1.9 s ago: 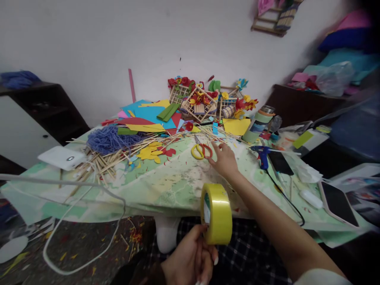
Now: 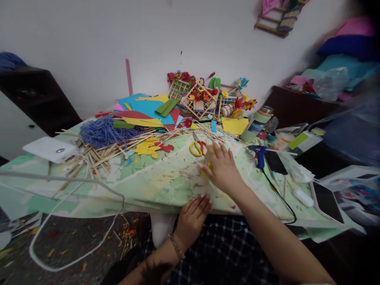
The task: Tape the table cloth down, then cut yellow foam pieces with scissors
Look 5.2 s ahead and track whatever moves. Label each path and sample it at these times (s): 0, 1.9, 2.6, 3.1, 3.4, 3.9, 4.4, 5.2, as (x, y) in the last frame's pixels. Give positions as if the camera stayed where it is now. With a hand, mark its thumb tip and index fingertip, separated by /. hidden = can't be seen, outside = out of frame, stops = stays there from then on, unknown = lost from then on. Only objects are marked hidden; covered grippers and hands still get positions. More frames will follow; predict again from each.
yellowish roll of clear tape: (208, 162) (258, 138) (249, 164) (245, 156) (242, 155) (239, 154) (234, 144) (254, 166)
left hand: (203, 212)/(212, 203) (206, 213)/(214, 209) (206, 213)/(215, 207) (204, 212)/(212, 207) (248, 226)/(247, 214) (259, 215)/(259, 214) (258, 216)/(259, 215) (264, 216)/(259, 213)
right hand: (201, 165)/(206, 146) (263, 136)/(272, 127) (252, 156)/(254, 143) (255, 149)/(252, 141) (244, 154)/(244, 141) (238, 143)/(236, 137) (226, 127)/(226, 134) (269, 179)/(267, 164)

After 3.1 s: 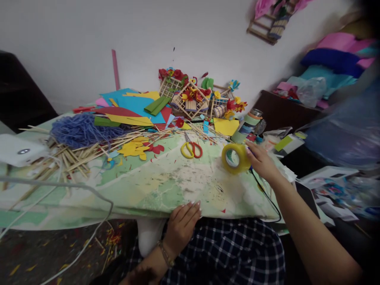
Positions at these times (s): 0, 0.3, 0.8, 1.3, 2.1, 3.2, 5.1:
yellowish roll of clear tape: (236, 158) (234, 158) (230, 156) (226, 146) (245, 169) (276, 199) (231, 148)
left hand: (195, 218)/(203, 212) (238, 230)/(237, 217) (249, 217)/(249, 216) (248, 218)/(248, 217) (253, 218)/(249, 215) (249, 218)/(251, 210) (248, 222)/(252, 211)
right hand: (246, 152)/(243, 144) (235, 156)/(236, 143) (230, 146)/(228, 139) (218, 129)/(218, 136) (259, 181)/(257, 166) (281, 217)/(298, 202) (227, 132)/(225, 131)

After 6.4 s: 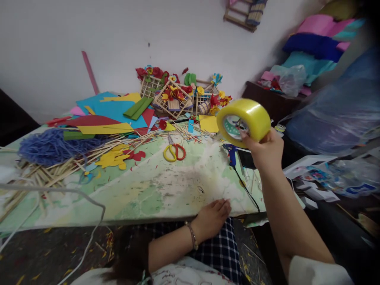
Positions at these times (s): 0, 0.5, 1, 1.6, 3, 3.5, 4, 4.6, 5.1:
yellowish roll of clear tape: hidden (222, 132) (203, 167) (201, 162) (215, 200) (206, 184) (200, 173) (216, 203) (208, 178)
crumpled strip of clear tape: hidden hidden hidden hidden hidden hidden hidden (187, 118) (205, 96)
left hand: (226, 220)/(231, 208) (181, 159)/(179, 161) (168, 150)/(166, 148) (180, 156)/(184, 152) (188, 108)/(186, 107) (184, 128)/(181, 125) (184, 129)/(181, 127) (187, 114)/(183, 114) (204, 83)/(204, 86)

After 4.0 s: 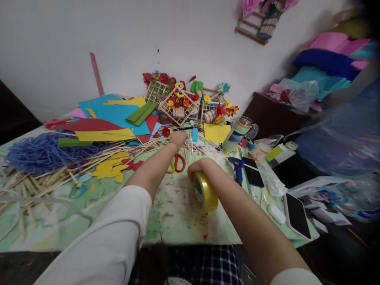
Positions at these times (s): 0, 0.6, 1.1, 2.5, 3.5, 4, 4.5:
yellowish roll of clear tape: (204, 191) (225, 237) (214, 202) (200, 199) (198, 191) (199, 192) (201, 194)
crumpled strip of clear tape: hidden (193, 130) (219, 113) (184, 163) (180, 162) stops
left hand: (187, 139)/(184, 136) (193, 126)/(189, 125) (221, 100)/(219, 101) (187, 156)/(200, 183) (182, 153)/(196, 174) (181, 153)/(197, 175) (185, 157)/(199, 177)
right hand: (188, 174)/(189, 171) (223, 231)/(222, 206) (214, 215)/(223, 190) (210, 216)/(205, 200) (214, 191)/(206, 191) (214, 193)/(208, 191) (217, 195)/(213, 197)

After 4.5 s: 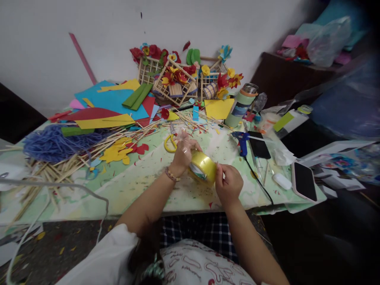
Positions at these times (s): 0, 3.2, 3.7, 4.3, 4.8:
yellowish roll of clear tape: (202, 167) (203, 171) (202, 167) (214, 175) (211, 180)
crumpled strip of clear tape: (180, 136) (181, 143) (188, 147) (197, 152) (196, 151)
right hand: (218, 167)/(215, 169) (213, 164)/(205, 159) (202, 170)/(203, 156) (218, 184)/(224, 174) (236, 187)/(227, 178)

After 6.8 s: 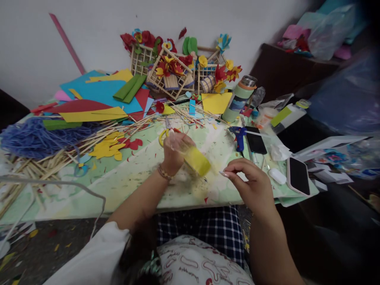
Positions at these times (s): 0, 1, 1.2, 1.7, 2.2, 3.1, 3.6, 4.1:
yellowish roll of clear tape: hidden (189, 154) (188, 153) (183, 151) (194, 151) (185, 150) (170, 128) (160, 127)
crumpled strip of clear tape: hidden (212, 189) (214, 189) (211, 187) (184, 148) (234, 138) (279, 170) (300, 181)
right hand: (223, 171)/(224, 174) (213, 175)/(214, 186) (214, 176)/(216, 186) (214, 170)/(213, 177) (191, 171)/(199, 150) (223, 146)/(222, 152) (248, 154)/(245, 154) (273, 162)/(269, 162)

